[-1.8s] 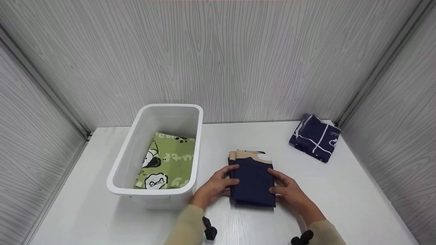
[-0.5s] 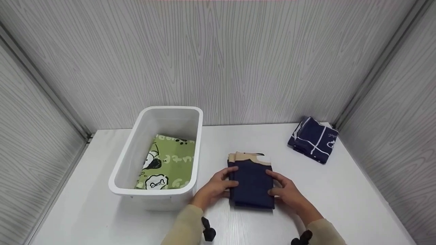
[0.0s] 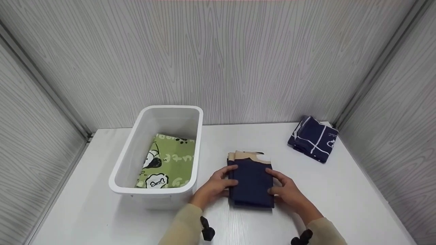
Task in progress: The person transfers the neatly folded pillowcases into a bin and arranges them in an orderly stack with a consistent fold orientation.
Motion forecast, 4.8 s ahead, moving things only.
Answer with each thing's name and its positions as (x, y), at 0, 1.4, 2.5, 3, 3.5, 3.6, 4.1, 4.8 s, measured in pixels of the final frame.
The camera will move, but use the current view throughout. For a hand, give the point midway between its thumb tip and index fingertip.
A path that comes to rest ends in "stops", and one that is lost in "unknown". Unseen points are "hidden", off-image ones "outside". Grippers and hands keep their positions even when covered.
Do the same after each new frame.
navy and beige folded pillowcase: (250, 180) (254, 172) (255, 177) (256, 177) (256, 176) (256, 176) (258, 174) (262, 169)
left hand: (235, 171) (238, 164) (239, 168) (239, 167) (240, 166) (240, 166) (243, 165) (246, 161)
right hand: (264, 177) (269, 170) (269, 172) (271, 173) (272, 172) (273, 171) (274, 171) (278, 165)

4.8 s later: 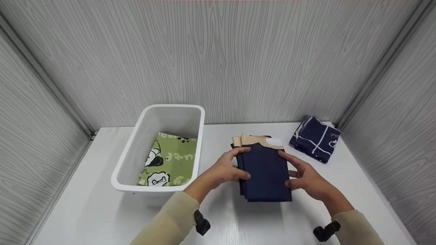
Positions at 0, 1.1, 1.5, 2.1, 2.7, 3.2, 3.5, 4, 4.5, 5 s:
navy and beige folded pillowcase: (263, 169) (257, 161) (253, 162) (245, 157) (237, 157) (235, 159) (231, 155) (216, 150) (196, 147) (182, 146)
left hand: (247, 160) (241, 152) (236, 152) (228, 149) (222, 149) (222, 149) (219, 145) (203, 137) (184, 132) (172, 131)
right hand: (279, 165) (274, 155) (270, 154) (262, 150) (248, 150) (242, 150) (238, 146) (227, 139) (207, 137) (193, 136)

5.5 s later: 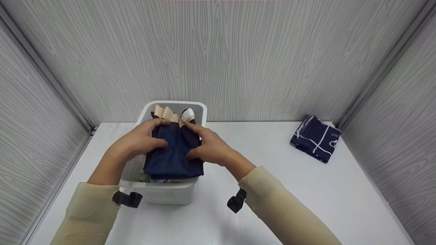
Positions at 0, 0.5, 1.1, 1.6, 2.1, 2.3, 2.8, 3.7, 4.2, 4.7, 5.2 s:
navy and beige folded pillowcase: (174, 144) (167, 145) (167, 144) (167, 141) (167, 140) (168, 139) (169, 145) (179, 161) stops
left hand: (166, 130) (160, 131) (159, 130) (159, 128) (158, 126) (158, 126) (153, 128) (161, 125) (217, 132) (258, 152) (276, 157)
right hand: (184, 135) (177, 136) (176, 136) (178, 135) (178, 134) (179, 135) (182, 135) (206, 130) (243, 136) (280, 143) (301, 147)

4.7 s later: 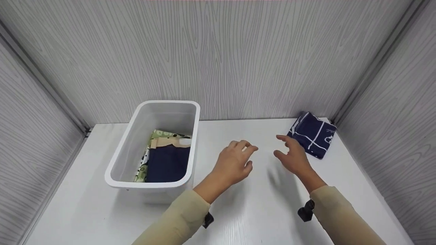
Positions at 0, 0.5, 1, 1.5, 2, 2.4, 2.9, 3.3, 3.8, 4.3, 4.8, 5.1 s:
navy folded pillowcase with white grid lines: (312, 135) (312, 135) (303, 136) (292, 142) (280, 149) (276, 153) (269, 157) (267, 159) (262, 163) (254, 165) (253, 166) (252, 167)
left hand: (250, 149) (270, 154) (281, 156) (278, 164) (269, 173) (266, 179) (261, 187) (258, 189) (253, 191) (250, 181) (249, 184) (246, 180)
right hand: (273, 140) (295, 144) (291, 152) (285, 163) (278, 171) (276, 175) (273, 180) (270, 183) (264, 181) (259, 178) (253, 183) (254, 182)

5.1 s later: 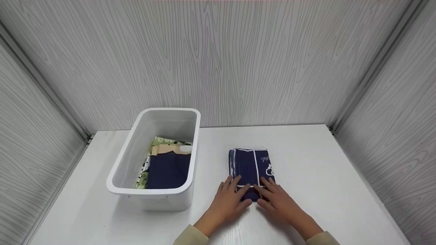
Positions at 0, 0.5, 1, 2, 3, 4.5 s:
navy folded pillowcase with white grid lines: (251, 174) (253, 175) (253, 175) (253, 174) (253, 179) (249, 183)
left hand: (246, 187) (222, 168) (218, 166) (223, 164) (227, 160) (228, 158)
right hand: (254, 188) (272, 171) (278, 167) (285, 167) (274, 165) (266, 163)

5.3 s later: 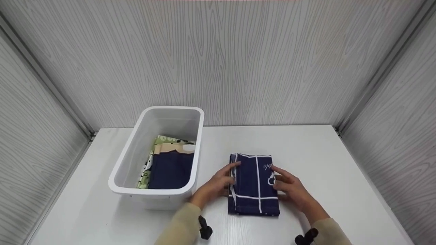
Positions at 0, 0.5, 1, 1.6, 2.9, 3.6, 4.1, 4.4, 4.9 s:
navy folded pillowcase with white grid lines: (253, 184) (254, 183) (256, 182) (256, 180) (257, 174) (264, 171) (262, 168) (259, 165) (255, 162)
left hand: (234, 170) (236, 171) (238, 169) (238, 168) (239, 161) (244, 158) (241, 154) (238, 151) (234, 148)
right hand: (270, 173) (271, 174) (273, 173) (274, 172) (276, 165) (282, 162) (281, 159) (278, 157) (275, 154)

